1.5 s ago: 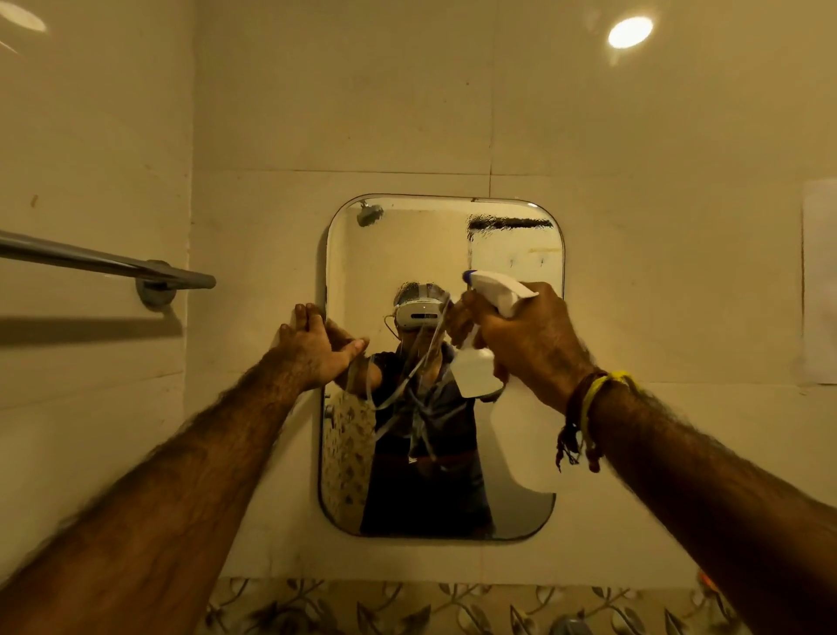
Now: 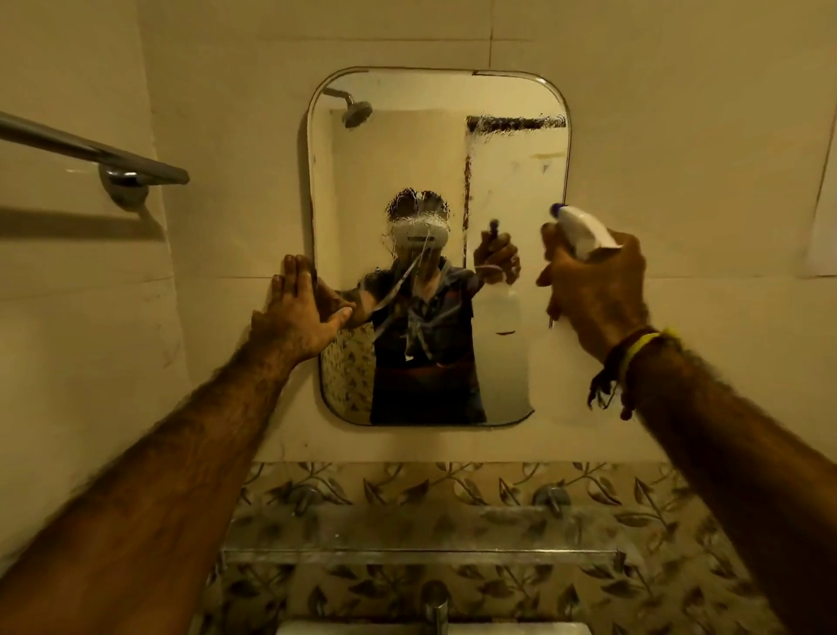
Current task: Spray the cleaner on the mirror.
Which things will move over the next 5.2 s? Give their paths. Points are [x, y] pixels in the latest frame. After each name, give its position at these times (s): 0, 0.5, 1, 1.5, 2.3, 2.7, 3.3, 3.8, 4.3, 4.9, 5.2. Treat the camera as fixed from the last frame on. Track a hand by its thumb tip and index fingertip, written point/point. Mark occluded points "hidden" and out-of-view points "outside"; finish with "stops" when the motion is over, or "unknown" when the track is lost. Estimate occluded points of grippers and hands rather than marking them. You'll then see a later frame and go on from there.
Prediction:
white spray bottle with blue nozzle: [582, 327] [556, 381] [441, 410] [536, 391] [410, 434] [441, 452] [555, 448] [493, 456] [436, 365] [529, 345] [495, 418]
left hand: [350, 311]/[299, 260] [345, 306]/[300, 270] [334, 333]/[301, 293] [340, 336]/[301, 300] [324, 339]/[299, 303] [329, 343]/[302, 308] [328, 333]/[296, 302] [333, 280]/[299, 237] [330, 285]/[296, 244] [320, 283]/[296, 247] [322, 281]/[296, 247]
right hand: [552, 222]/[566, 208] [508, 285]/[523, 274] [367, 332]/[380, 320] [492, 299]/[507, 292] [354, 361]/[366, 369] [390, 395]/[400, 402] [503, 365]/[515, 374] [437, 393]/[449, 408] [383, 298]/[396, 283] [493, 257]/[499, 251] [438, 336]/[455, 330]

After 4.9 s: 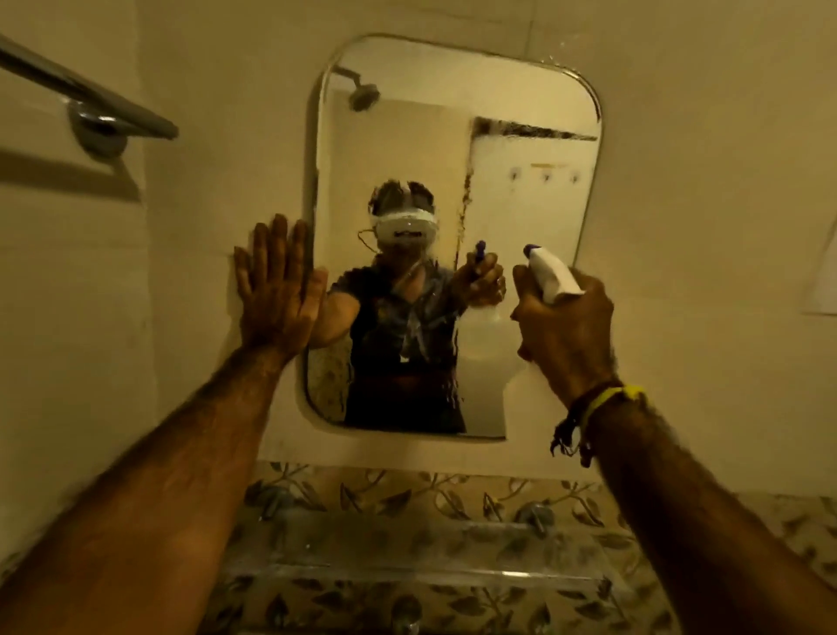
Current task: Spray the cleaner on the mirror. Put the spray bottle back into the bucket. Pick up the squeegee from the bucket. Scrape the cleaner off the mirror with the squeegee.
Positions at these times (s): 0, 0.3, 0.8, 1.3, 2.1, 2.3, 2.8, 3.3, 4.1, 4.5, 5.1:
white spray bottle with blue nozzle: [549, 360] [501, 430] [551, 571] outside outside outside outside outside outside outside hidden
white squeegee with blue patterned handle: outside outside outside outside outside outside outside outside outside outside [540, 453]
left hand: [316, 270]/[292, 226] [319, 268]/[292, 226] [439, 470]/[415, 410] outside outside outside outside outside outside outside [462, 498]/[426, 434]
right hand: [518, 261]/[523, 254] [447, 340]/[463, 335] [519, 471]/[523, 474] outside outside outside outside outside outside outside [553, 512]/[566, 505]

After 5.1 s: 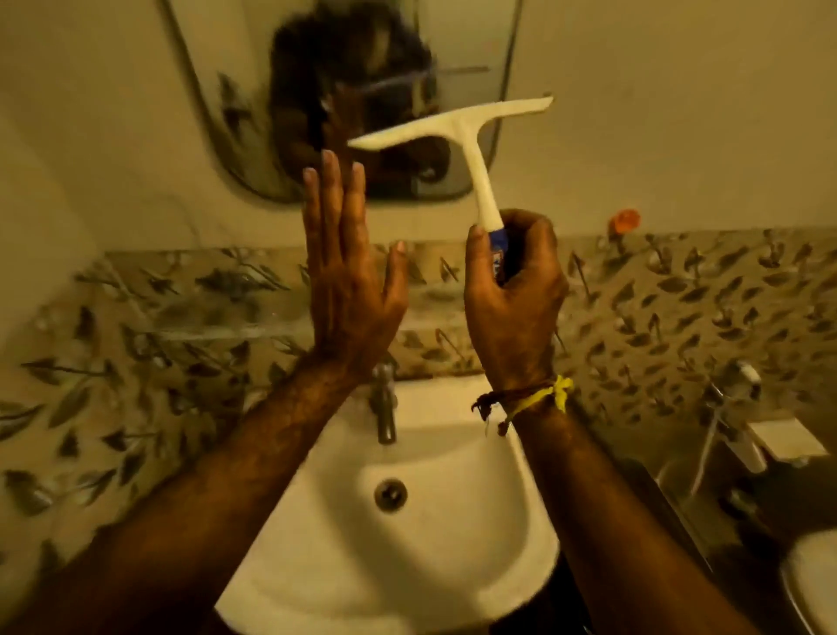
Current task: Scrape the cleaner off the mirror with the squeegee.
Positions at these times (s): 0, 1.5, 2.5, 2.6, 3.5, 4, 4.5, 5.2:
white squeegee with blue patterned handle: [487, 203] outside outside outside outside outside outside outside
left hand: [398, 243]/[350, 179] outside outside outside outside outside outside outside
right hand: [479, 232]/[494, 227] outside outside outside outside outside outside outside

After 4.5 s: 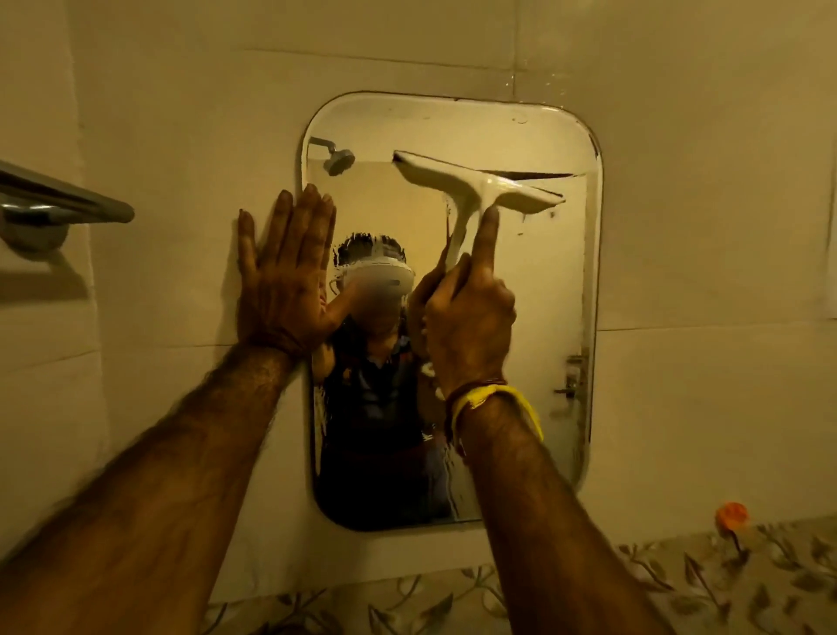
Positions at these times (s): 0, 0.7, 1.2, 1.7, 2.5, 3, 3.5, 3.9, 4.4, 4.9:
white squeegee with blue patterned handle: [479, 225] [574, 165] [560, 204] [494, 244] [392, 230] [393, 286] [450, 314] [503, 320] [526, 342] [541, 327]
left hand: [361, 272]/[319, 196] [359, 273]/[323, 198] [361, 278]/[321, 206] [363, 300]/[320, 226] [349, 292]/[281, 229] [352, 292]/[281, 233] [329, 290]/[290, 240] [336, 305]/[295, 250] [341, 308]/[299, 250] [357, 313]/[302, 249]
right hand: [462, 251]/[512, 201] [573, 158]/[605, 118] [552, 201]/[597, 162] [475, 271]/[521, 226] [393, 275]/[408, 215] [395, 341]/[409, 289] [439, 367]/[465, 315] [490, 365]/[523, 315] [509, 367]/[549, 326] [537, 333]/[556, 290]

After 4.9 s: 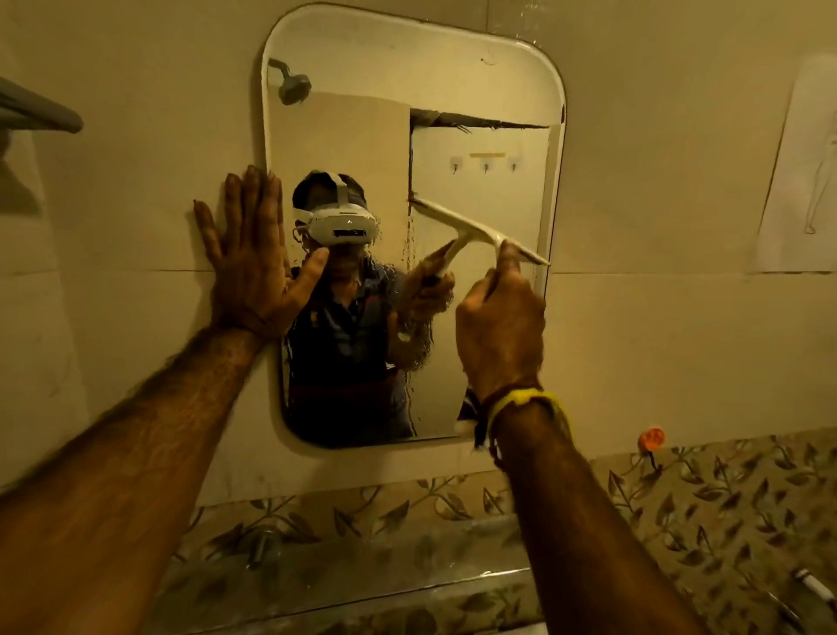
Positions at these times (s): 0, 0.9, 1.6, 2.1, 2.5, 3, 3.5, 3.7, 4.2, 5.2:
white squeegee with blue patterned handle: [497, 262] [417, 237] [360, 264] [392, 301] [420, 315] [457, 347] [485, 331] [506, 299] [461, 344] [339, 350]
left hand: [323, 243]/[267, 175] [292, 231]/[265, 177] [260, 278]/[231, 217] [268, 285]/[240, 225] [351, 334]/[261, 256] [358, 335]/[263, 263] [353, 334]/[264, 265] [339, 344]/[259, 274] [337, 350]/[260, 288] [305, 417]/[211, 315]
right hand: [492, 267]/[513, 228] [395, 244]/[406, 217] [361, 302]/[365, 237] [397, 338]/[400, 276] [419, 347]/[430, 288] [454, 365]/[472, 320] [484, 341]/[500, 306] [502, 312]/[522, 280] [452, 370]/[480, 326] [338, 392]/[340, 333]

